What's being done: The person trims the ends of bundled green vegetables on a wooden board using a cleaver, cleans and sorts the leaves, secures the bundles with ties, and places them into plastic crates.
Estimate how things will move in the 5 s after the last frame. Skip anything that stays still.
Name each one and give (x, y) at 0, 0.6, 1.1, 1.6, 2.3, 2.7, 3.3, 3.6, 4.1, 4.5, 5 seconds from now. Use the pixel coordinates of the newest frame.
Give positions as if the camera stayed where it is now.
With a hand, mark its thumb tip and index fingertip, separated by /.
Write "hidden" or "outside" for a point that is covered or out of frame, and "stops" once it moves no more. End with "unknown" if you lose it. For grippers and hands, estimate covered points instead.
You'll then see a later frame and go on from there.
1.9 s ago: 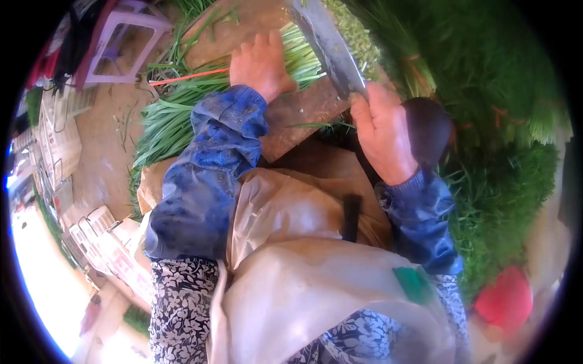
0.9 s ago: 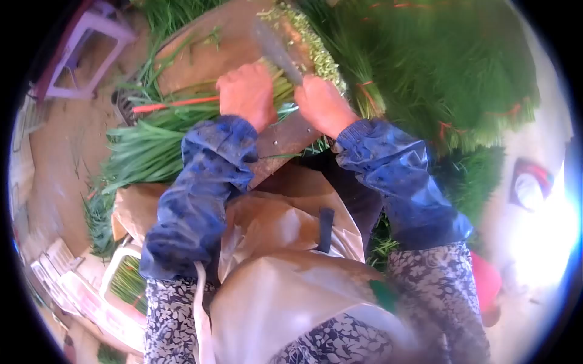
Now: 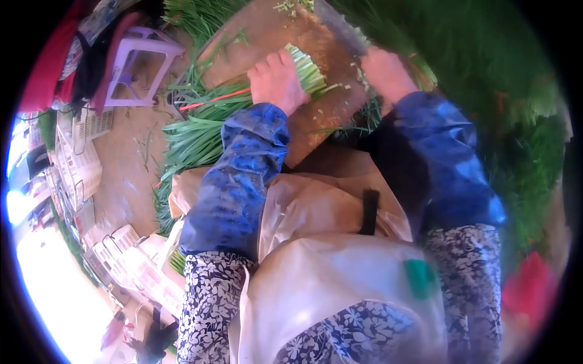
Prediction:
steel cleaver: (341, 27) (325, 27) (282, 28) (305, 34) (302, 55) stops
bundle of green chives with orange tie: (232, 105) (240, 97) (223, 105) (51, 130) (238, 193) (258, 192) (261, 204) (243, 208) (242, 236) (243, 224) (228, 258)
left hand: (303, 94)/(285, 60) (300, 90)/(284, 58) (294, 89)/(274, 53) unknown
right hand: (360, 61)/(367, 64) (347, 62)/(352, 64) (323, 51)/(324, 46) (310, 84)/(312, 68) (283, 181)/(273, 184) (313, 196)/(299, 190) (330, 220)/(308, 230) (300, 226)/(277, 226) (259, 185)/(244, 180) (263, 193)/(248, 185) (242, 245)/(235, 245)

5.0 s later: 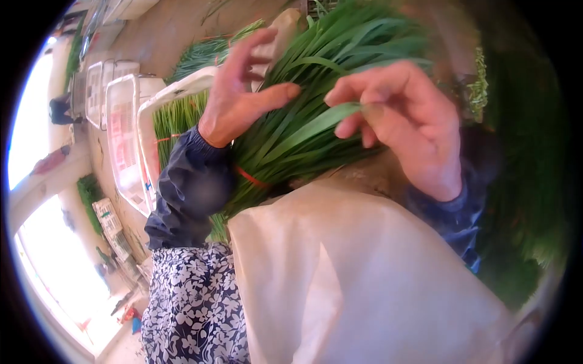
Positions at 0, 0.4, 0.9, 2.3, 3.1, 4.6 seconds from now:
bundle of green chives with orange tie: (305, 114) (327, 83) (327, 83) (341, 117) (335, 124) (318, 108)
left hand: (293, 91)/(275, 44) (271, 176)/(272, 161) (117, 177)/(154, 184) (334, 89)/(329, 86) (330, 101)/(327, 93) (205, 186)/(204, 176)
right hand: (370, 108)/(368, 99) (335, 145)/(328, 112) (386, 83)/(389, 68) (370, 89)/(368, 82) (357, 87)/(349, 75) (329, 146)/(319, 131)

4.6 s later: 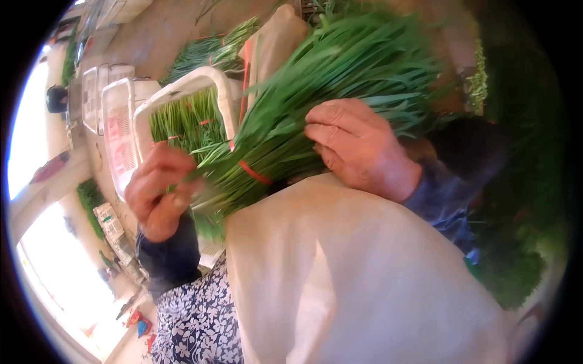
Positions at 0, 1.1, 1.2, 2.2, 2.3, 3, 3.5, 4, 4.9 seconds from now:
bundle of green chives with orange tie: (310, 105) (313, 104) (313, 104) (313, 104) (313, 104) (313, 104) (330, 85) (348, 94) (298, 61)
left hand: (192, 193)/(191, 182) (297, 69)/(291, 57) (294, 75)/(288, 70) (283, 122)/(294, 114) (284, 117)/(293, 103) (281, 137)/(277, 123) (237, 186)/(238, 166) (418, 191)/outside (239, 69)/(218, 9)
right hand: (325, 145)/(312, 130) (346, 49)/(345, 45) (361, 51)/(360, 52) (406, 114)/(397, 114) (404, 79)/(392, 85) (401, 119)/(392, 121) (340, 155)/(330, 129) (329, 161)/(325, 140) (321, 157)/(316, 97)

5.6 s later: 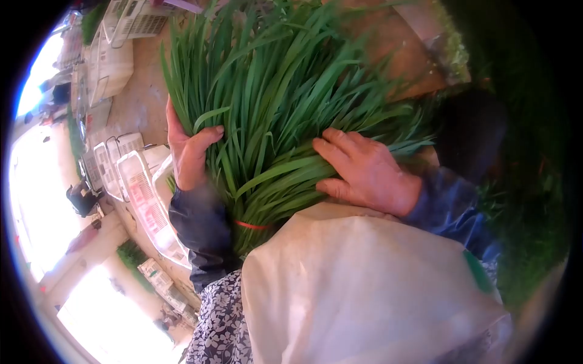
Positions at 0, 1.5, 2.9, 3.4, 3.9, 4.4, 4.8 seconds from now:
bundle of green chives with orange tie: (273, 123) (266, 138) (211, 93) (318, 46) (300, 41) (274, 40) (256, 41)
left hand: (215, 130)/(189, 83) (204, 142)/(159, 97) (172, 142)/(167, 81) (252, 97)/(241, 2) (243, 59)/(246, 8) (222, 31)/(240, 1) (230, 32)/(235, 4)
right hand: (325, 187)/(318, 142) (326, 186)/(310, 141) (267, 152)/(247, 24) outside unknown

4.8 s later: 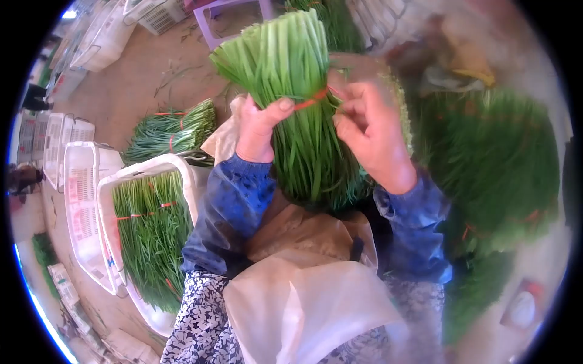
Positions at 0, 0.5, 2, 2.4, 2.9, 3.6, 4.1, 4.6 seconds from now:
bundle of green chives with orange tie: (296, 114) (314, 121) (228, 164) (220, 173) (214, 175) hidden (245, 202) (242, 194)
left hand: (295, 103)/(292, 76) (329, 130)/(303, 71) (157, 173)/(175, 118) (144, 191)/(163, 140) (178, 206)/(184, 163) unknown
right hand: (335, 123)/(340, 109) (406, 145)/(403, 129) (248, 230)/(236, 164) (262, 215)/(247, 169) (260, 224)/(241, 178) (520, 49)/(514, 33) (282, 199)/(276, 197) (365, 194)/(360, 189)

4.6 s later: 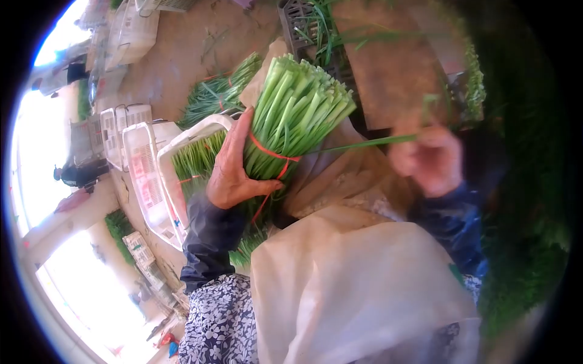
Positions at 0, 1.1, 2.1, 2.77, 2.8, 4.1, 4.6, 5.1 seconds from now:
bundle of green chives with orange tie: (278, 141) (281, 135) (295, 144) (300, 129) (288, 124) (163, 213) (200, 260) (235, 244)
left hand: (278, 185)/(250, 109) (286, 176)/(250, 113) (297, 173)/(260, 120) (288, 168)/(254, 100) (285, 167)/(247, 97) (263, 254)/(273, 257) (262, 254)/(266, 260) (268, 257)/(263, 259)
right hand: (423, 138)/(416, 131) (365, 108)/(364, 115) (347, 142)/(342, 120) (360, 121)/(359, 94) (357, 118)/(356, 87) (190, 218)/(164, 227) (203, 254)/(191, 266) (243, 252)/(236, 258)

